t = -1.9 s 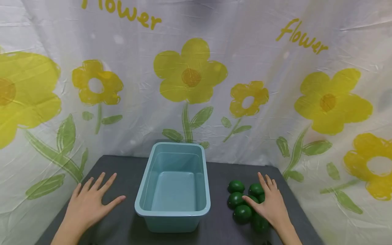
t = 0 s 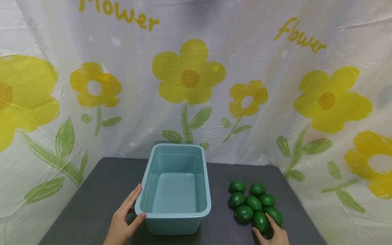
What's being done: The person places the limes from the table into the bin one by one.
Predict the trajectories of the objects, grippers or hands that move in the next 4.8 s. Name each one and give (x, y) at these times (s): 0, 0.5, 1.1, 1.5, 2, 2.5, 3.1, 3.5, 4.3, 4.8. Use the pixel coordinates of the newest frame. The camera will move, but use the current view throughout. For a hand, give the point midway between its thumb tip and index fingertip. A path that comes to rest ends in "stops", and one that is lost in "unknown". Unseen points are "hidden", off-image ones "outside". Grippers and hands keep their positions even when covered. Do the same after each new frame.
green lime: (260, 223) (260, 223) (261, 222) (263, 220) (263, 215) (251, 205) (238, 195) (232, 186) (215, 175) (200, 172)
right hand: (256, 221) (257, 221) (259, 221) (262, 218) (261, 213) (250, 202) (237, 191) (231, 184) (216, 176) (204, 173)

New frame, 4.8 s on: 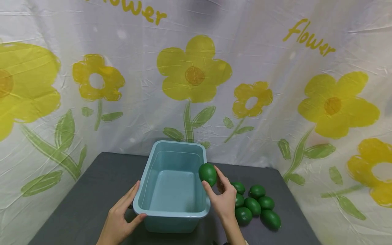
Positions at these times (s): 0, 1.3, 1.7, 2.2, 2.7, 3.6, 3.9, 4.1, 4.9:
green lime: (208, 174) (175, 185) stops
right hand: (205, 173) (208, 175) (214, 179) (221, 186) (233, 194) (236, 211) (238, 213) (239, 215) (241, 215)

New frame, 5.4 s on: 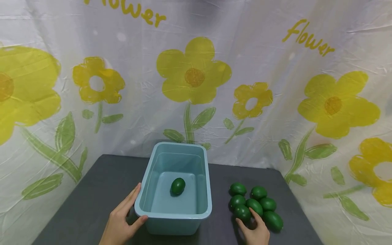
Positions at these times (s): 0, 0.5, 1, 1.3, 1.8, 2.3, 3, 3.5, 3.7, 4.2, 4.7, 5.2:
green lime: (243, 214) (238, 205) (235, 198) (234, 190) (230, 181) (228, 173) (218, 170) (208, 168) (203, 169) (173, 191) stops
right hand: (240, 214) (237, 204) (233, 194) (231, 187) (227, 179) (226, 173) (216, 170) (208, 169) (203, 168) (204, 168) (207, 170) (216, 174)

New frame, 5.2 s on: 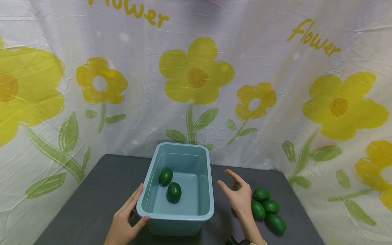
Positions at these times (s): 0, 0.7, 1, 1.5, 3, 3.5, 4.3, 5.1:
green lime: (234, 210) (234, 210) (234, 210) (234, 210) (239, 206) (238, 206) (238, 204) (238, 193)
right hand: (218, 175) (231, 184) (236, 190) (239, 200) (235, 204) (235, 204) (234, 200) (237, 188)

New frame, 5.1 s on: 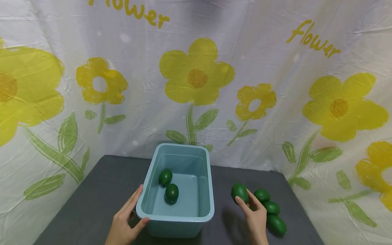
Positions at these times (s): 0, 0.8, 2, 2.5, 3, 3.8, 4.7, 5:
green lime: (239, 194) (235, 189) (216, 178) (202, 177) (183, 213) stops
right hand: (237, 189) (232, 186) (212, 176) (198, 175) (194, 176) (203, 180) (221, 185) (226, 186)

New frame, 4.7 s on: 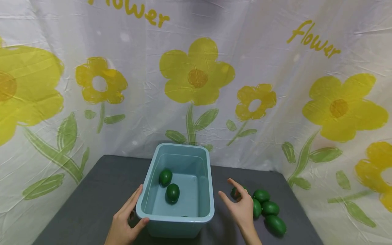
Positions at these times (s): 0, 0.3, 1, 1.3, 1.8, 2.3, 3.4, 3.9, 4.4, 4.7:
green lime: (256, 209) (256, 209) (256, 209) (256, 209) (256, 209) (256, 209) (254, 207) (255, 207) (253, 205) (250, 203)
right hand: (221, 185) (226, 186) (235, 193) (238, 197) (238, 204) (239, 206) (253, 207) (254, 206) (252, 205) (247, 202)

